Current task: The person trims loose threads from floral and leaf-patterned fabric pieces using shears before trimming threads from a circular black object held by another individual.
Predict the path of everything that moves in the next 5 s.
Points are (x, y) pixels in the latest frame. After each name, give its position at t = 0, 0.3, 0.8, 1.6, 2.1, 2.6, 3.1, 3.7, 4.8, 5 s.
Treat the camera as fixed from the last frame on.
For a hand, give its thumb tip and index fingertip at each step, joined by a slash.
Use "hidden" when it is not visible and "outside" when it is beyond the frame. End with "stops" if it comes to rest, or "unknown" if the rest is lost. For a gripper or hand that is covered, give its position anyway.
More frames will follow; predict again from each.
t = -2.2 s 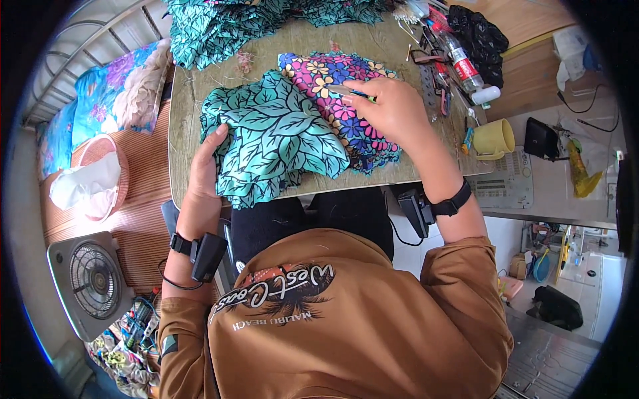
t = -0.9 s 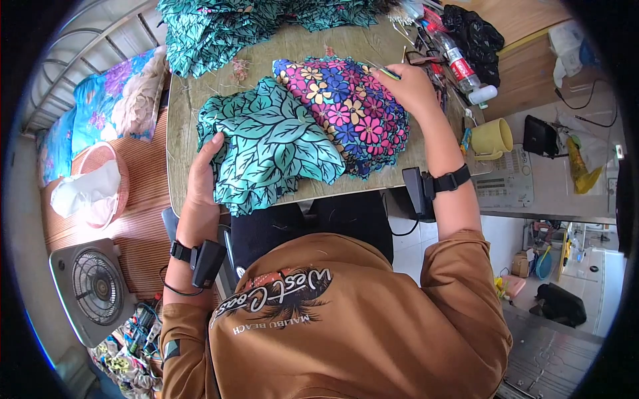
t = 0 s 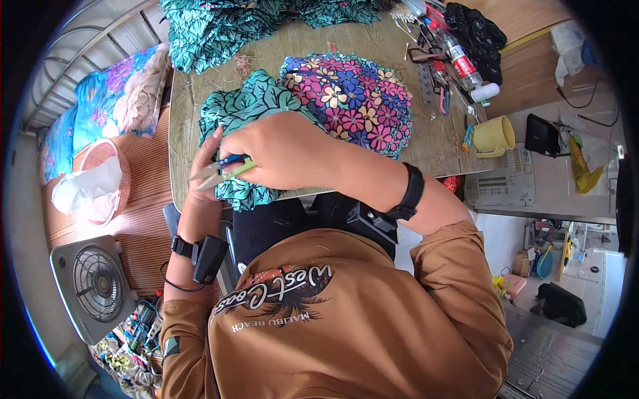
green and blue thread snips: (226, 171) (317, 101) (370, 86) (365, 101) (364, 102) (364, 102) (363, 101) (398, 73) (243, 140) (335, 87)
floral and leaf-patterned fabric piece: (258, 122) (274, 137) (274, 137) (274, 137) (274, 137) (274, 137) (274, 137) (274, 137) hidden hidden
floral and leaf-patterned fabric piece: (351, 102) (351, 102) (351, 102) (351, 102) (351, 102) (351, 102) (351, 102) (354, 109) (256, 133) (274, 136)
left hand: (210, 141)/(220, 128) (217, 123)/(245, 111) (218, 124)/(241, 114) unknown
right hand: (238, 175)/(234, 156) (302, 119)/(303, 93) (364, 98)/(374, 85) (363, 108)/(361, 91) (362, 108)/(359, 92) (360, 109)/(359, 91) (359, 108)/(358, 91) (386, 75)/(395, 66) (245, 152)/(246, 132) (318, 100)/(320, 79)

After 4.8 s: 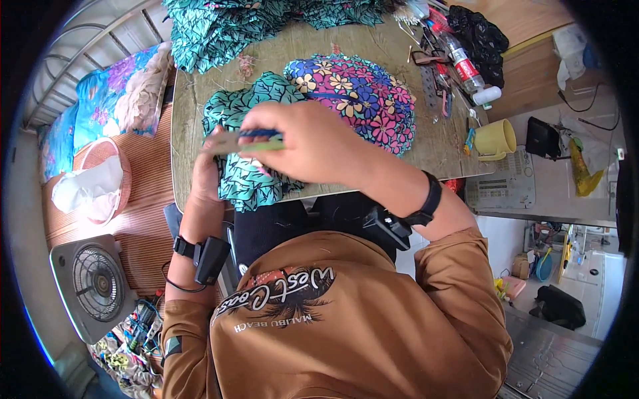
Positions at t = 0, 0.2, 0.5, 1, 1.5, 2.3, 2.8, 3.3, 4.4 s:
green and blue thread snips: (248, 142) (340, 89) (344, 97) (420, 99) (378, 114) (378, 113) (411, 86) (416, 75) (364, 104)
floral and leaf-patterned fabric piece: (260, 135) (277, 138) (277, 138) (277, 138) (277, 138) (277, 138) (277, 138) (277, 138) hidden
floral and leaf-patterned fabric piece: (357, 102) (357, 102) (357, 102) (357, 102) (357, 102) (357, 102) (356, 111) (355, 111) (276, 136)
left hand: (209, 135)/(223, 125) (221, 124)/(245, 112) (218, 125)/(241, 113) (218, 126)/(239, 114) unknown
right hand: (250, 154)/(251, 134) (322, 102)/(325, 81) (344, 104)/(349, 85) (412, 100)/(423, 93) (374, 123)/(374, 102) (372, 119)/(372, 102) (402, 87)/(410, 79) (401, 74)/(410, 72) (351, 114)/(356, 94)

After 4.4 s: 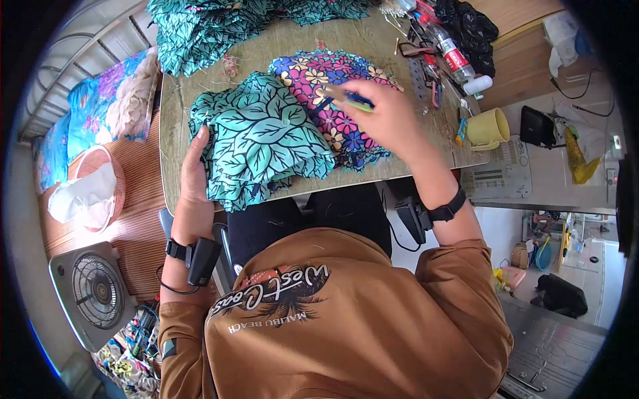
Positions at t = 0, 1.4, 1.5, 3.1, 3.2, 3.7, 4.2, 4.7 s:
green and blue thread snips: (349, 99) (392, 77) (390, 72) (314, 92) (315, 88) (376, 86) (383, 90) (353, 95)
floral and leaf-patterned fabric piece: (337, 106) (343, 106) (341, 105) (261, 136) stops
right hand: (337, 109)/(341, 89) (379, 79)/(388, 71) (377, 75)/(385, 70) (313, 97)/(319, 85) (313, 97)/(323, 86) (372, 95)/(378, 77) (377, 94)/(382, 64) (349, 104)/(352, 86)

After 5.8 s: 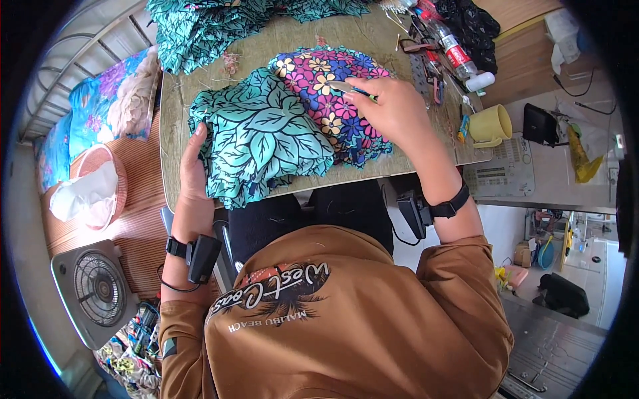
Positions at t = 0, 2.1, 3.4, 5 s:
green and blue thread snips: (352, 90) (361, 86) (388, 60) (364, 94)
floral and leaf-patterned fabric piece: (337, 102) (337, 102) (343, 102) (259, 133)
right hand: (347, 98)/(351, 81) (355, 91)/(356, 78) (377, 63)/(386, 61) (362, 102)/(361, 83)

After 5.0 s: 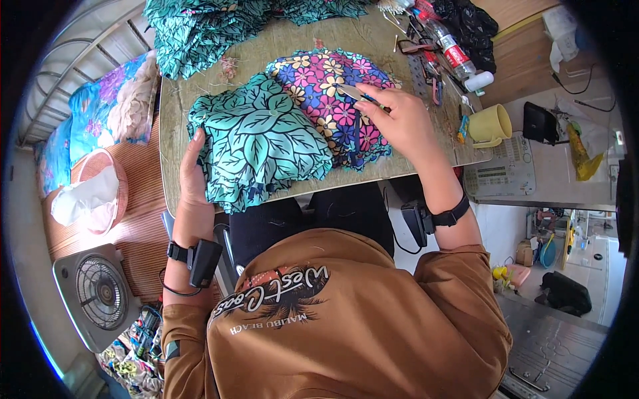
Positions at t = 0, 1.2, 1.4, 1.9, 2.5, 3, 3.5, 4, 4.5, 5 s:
green and blue thread snips: (363, 97) (362, 97) (367, 93) (393, 77) (372, 63) (371, 56) (364, 58) (337, 44) (327, 43) (304, 96)
floral and leaf-patterned fabric piece: (335, 105) (335, 105) (335, 105) (340, 105) (341, 105) (340, 104) (339, 102) (335, 99) (329, 96) (261, 140)
right hand: (362, 105)/(360, 86) (360, 105)/(358, 87) (364, 100)/(364, 82) (381, 80)/(389, 73) (366, 66)/(377, 61) (364, 60)/(375, 53) (358, 61)/(369, 53) (325, 50)/(339, 42) (306, 55)/(317, 47) (286, 115)/(293, 89)

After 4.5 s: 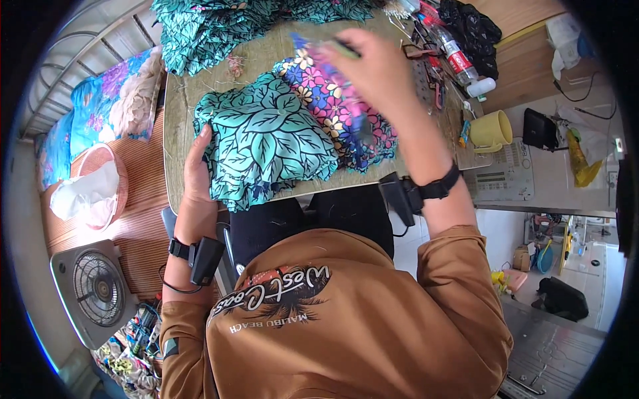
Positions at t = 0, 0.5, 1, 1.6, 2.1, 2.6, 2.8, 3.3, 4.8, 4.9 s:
green and blue thread snips: (337, 46) (314, 97) (341, 98) (372, 85) (347, 88) (383, 83) (374, 91) (398, 71) (346, 99) (370, 94)
floral and leaf-patterned fabric piece: (336, 98) (268, 139) (268, 139) (268, 139) (268, 139) (268, 139) (268, 139) (268, 139) hidden hidden
floral and leaf-patterned fabric piece: hidden (348, 105) (348, 105) (348, 105) (344, 107) (344, 107) (344, 107) (346, 107) (268, 141) (268, 141)
right hand: (317, 57)/(328, 50) (296, 115)/(303, 89) (331, 109)/(338, 86) (361, 94)/(375, 90) (341, 95)/(359, 91) (374, 88)/(382, 73) (366, 97)/(373, 81) (388, 75)/(396, 72) (341, 109)/(357, 100) (365, 107)/(382, 102)

